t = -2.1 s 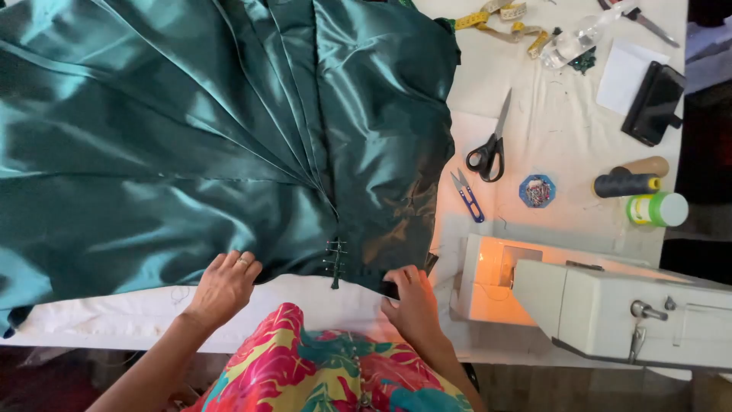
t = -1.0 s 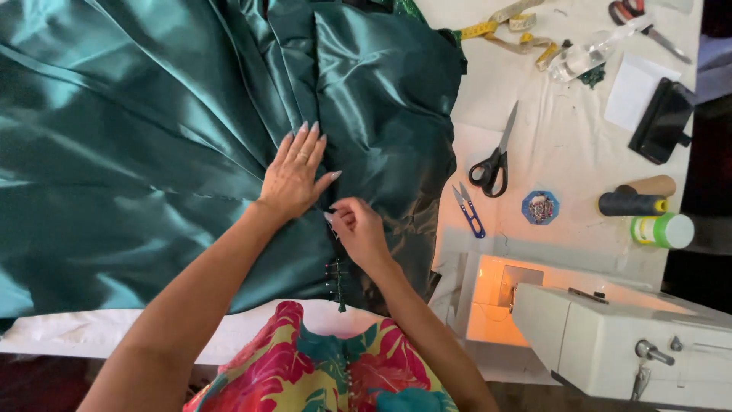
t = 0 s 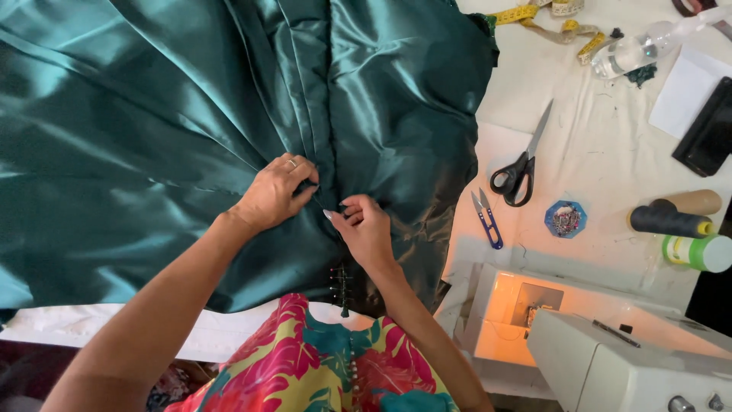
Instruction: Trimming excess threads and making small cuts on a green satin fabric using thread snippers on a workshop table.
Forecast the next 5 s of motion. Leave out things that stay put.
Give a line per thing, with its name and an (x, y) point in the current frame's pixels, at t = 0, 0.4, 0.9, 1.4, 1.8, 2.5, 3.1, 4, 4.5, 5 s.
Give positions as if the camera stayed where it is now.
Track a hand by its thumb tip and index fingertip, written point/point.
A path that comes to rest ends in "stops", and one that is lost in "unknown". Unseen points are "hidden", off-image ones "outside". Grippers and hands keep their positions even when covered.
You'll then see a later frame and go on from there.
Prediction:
left hand: (317, 189)/(313, 182) (323, 199)/(319, 193) (335, 210)/(334, 194) (334, 214)/(332, 199) (325, 218)/(326, 203) (326, 225)/(328, 204) (331, 235)/(331, 206) (314, 176)/(320, 162) (318, 187)/(331, 177) (331, 184)/(338, 186)
right hand: (331, 213)/(344, 205) (343, 214)/(346, 203) (347, 212)/(348, 202) (345, 210)/(347, 206) (344, 211)/(347, 208) (342, 204)/(346, 202) (341, 210)/(345, 203) (339, 212)/(338, 201) (338, 200)/(345, 190) (343, 200)/(345, 193)

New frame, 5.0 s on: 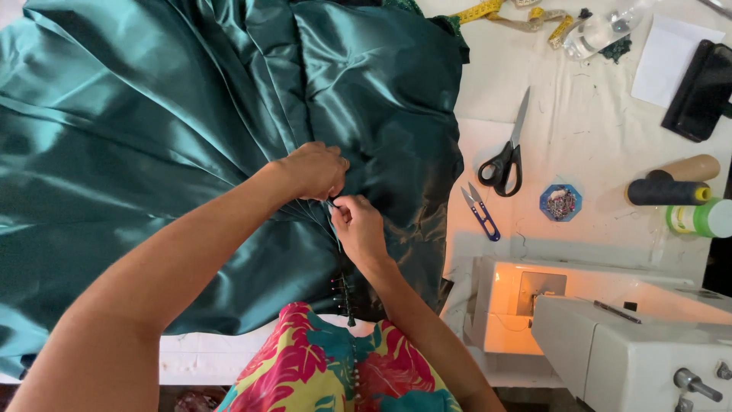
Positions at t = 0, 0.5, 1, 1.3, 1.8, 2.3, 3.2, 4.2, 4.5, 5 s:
left hand: (322, 197)/(329, 198) (326, 194)/(327, 195) (323, 193)/(325, 196) (323, 192)/(326, 195) (323, 193)/(325, 196) (330, 230)/(330, 227) (311, 251)/(327, 235) stops
right hand: (334, 211)/(336, 204) (346, 234)/(344, 221) (339, 226)/(341, 222) (340, 225)/(342, 220) (342, 226)/(341, 219) (344, 222)/(344, 218) (344, 222)/(338, 217) (341, 239)/(342, 234) stops

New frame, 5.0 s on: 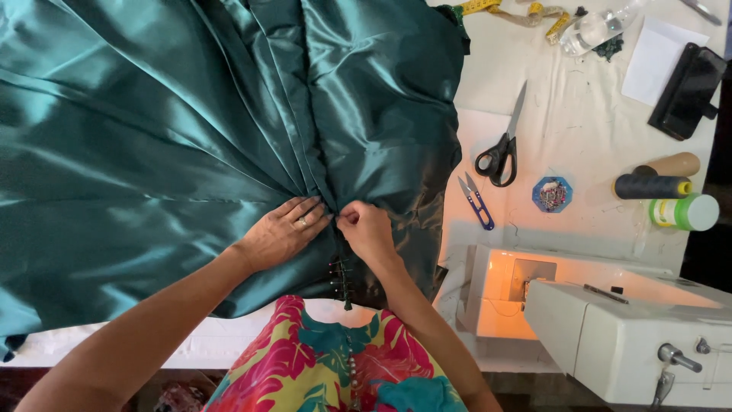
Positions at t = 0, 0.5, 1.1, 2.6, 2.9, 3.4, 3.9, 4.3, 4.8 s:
green satin garment: (233, 152) (232, 152) (234, 149) (237, 149) (234, 149) (236, 145) stops
left hand: (315, 233)/(326, 217) (317, 232)/(326, 217) (326, 215)/(328, 199) (313, 206)/(320, 202) (309, 214)/(323, 200) (324, 181)/(327, 175) (324, 175)/(312, 179) (327, 179)/(312, 180) (298, 186)/(319, 177)
right hand: (340, 222)/(341, 218) (336, 221)/(341, 211) (338, 221)/(337, 214) (336, 233)/(329, 217) (317, 250)/(329, 221) (315, 263)/(328, 216) stops

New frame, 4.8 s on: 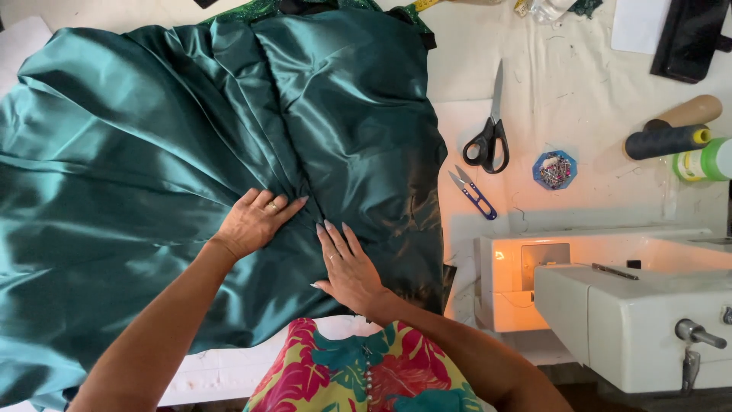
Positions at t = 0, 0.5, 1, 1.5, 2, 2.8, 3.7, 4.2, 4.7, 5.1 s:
green satin garment: (218, 181) (213, 186) (211, 186) (212, 183) (213, 186) (200, 194) (212, 198) (204, 203) (201, 203) (208, 205)
blue thread snippers: (474, 193) (474, 193) (474, 193) (474, 193) (474, 193) (474, 193) (466, 192) (437, 207) (321, 190) (323, 219)
left hand: (283, 213)/(304, 200) (283, 216)/(303, 199) (287, 174)/(285, 145) (279, 162)/(266, 125) (297, 204)/(286, 179) (291, 207)/(275, 183) (302, 226)/(302, 212) (311, 237)/(310, 215) (317, 235)/(310, 216) (318, 236)/(311, 213)
right hand: (314, 281)/(321, 237) (316, 228)/(305, 207) (311, 232)/(305, 208) (312, 235)/(305, 205) (308, 230)/(302, 202) (309, 194)/(309, 190) (462, 196)/(469, 193) (441, 195)/(450, 189) (308, 203)/(318, 192) (318, 207)/(317, 225)

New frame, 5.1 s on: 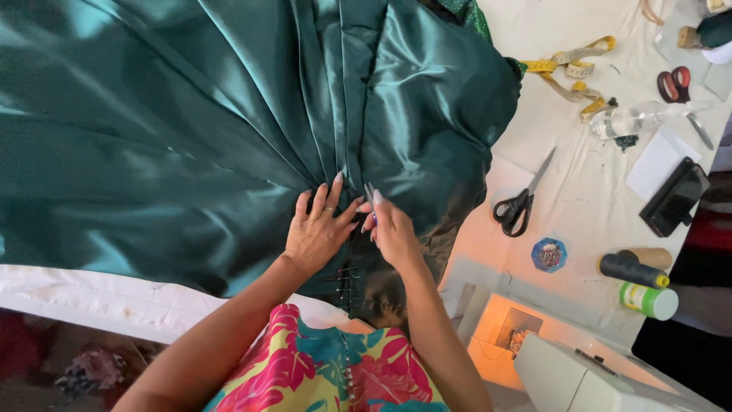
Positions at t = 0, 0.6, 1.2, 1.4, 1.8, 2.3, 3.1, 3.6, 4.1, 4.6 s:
left hand: (357, 221)/(361, 197) (355, 213)/(356, 183) (354, 212)/(355, 183) (353, 212)/(355, 182) (354, 211)/(354, 182) (352, 211)/(354, 183) (352, 210)/(353, 183) (347, 215)/(346, 189) (340, 212)/(337, 178) (355, 219)/(344, 180)
right hand: (378, 196)/(361, 210) (361, 190)/(348, 212) (353, 186)/(348, 212) (351, 187)/(347, 212) (350, 185)/(346, 211) (349, 185)/(347, 209) (351, 184)/(346, 208) (352, 183)/(349, 209) (357, 182)/(353, 208) (347, 183)/(348, 210)

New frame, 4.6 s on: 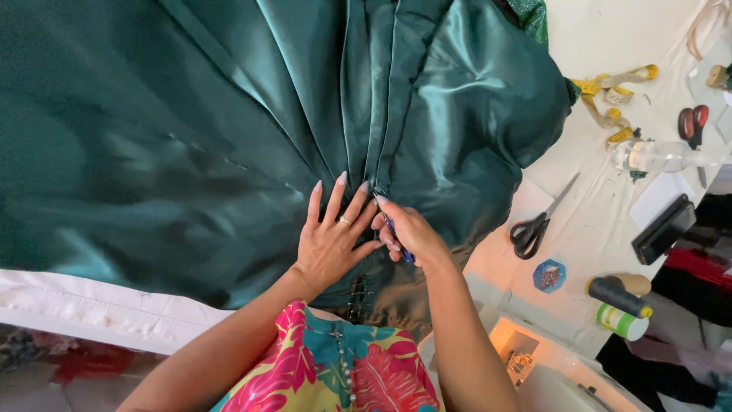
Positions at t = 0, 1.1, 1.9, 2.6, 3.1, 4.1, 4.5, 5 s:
blue thread snippers: (392, 227) (390, 223) (404, 188) (393, 225) (393, 225) (408, 185) (403, 185) (409, 189)
right hand: (379, 199)/(375, 226) (382, 199)/(375, 221) (396, 188)/(400, 191) (386, 202)/(374, 222) (383, 200)/(376, 222) (401, 184)/(411, 196) (394, 185)/(402, 198) (394, 190)/(395, 195)

